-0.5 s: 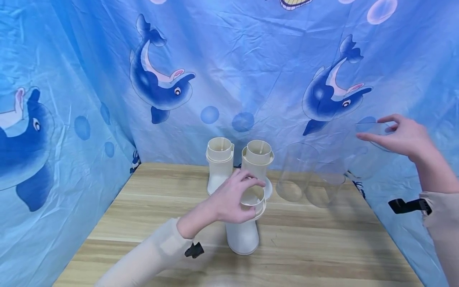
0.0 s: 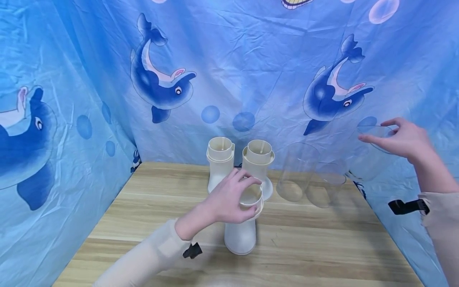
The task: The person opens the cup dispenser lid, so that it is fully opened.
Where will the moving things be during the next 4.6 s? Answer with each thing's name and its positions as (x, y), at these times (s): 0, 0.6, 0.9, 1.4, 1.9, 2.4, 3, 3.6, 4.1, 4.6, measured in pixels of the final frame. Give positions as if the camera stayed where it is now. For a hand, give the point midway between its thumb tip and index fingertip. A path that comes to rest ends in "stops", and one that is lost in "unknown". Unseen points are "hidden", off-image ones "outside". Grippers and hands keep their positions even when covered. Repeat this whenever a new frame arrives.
clear plastic cylindrical dispenser lid: (370, 153) (371, 156) (368, 165) (357, 180) (354, 188) stops
white cup dispenser body: (243, 218) (242, 218) (241, 218) (241, 218) (239, 217) (240, 216) (220, 207) (201, 203) (192, 192) (192, 176)
left hand: (255, 197) (253, 195) (253, 195) (253, 195) (251, 194) (251, 193) (227, 179) (203, 175) (194, 165) (191, 152)
right hand: (376, 129) (377, 134) (373, 144) (360, 159) (357, 169) stops

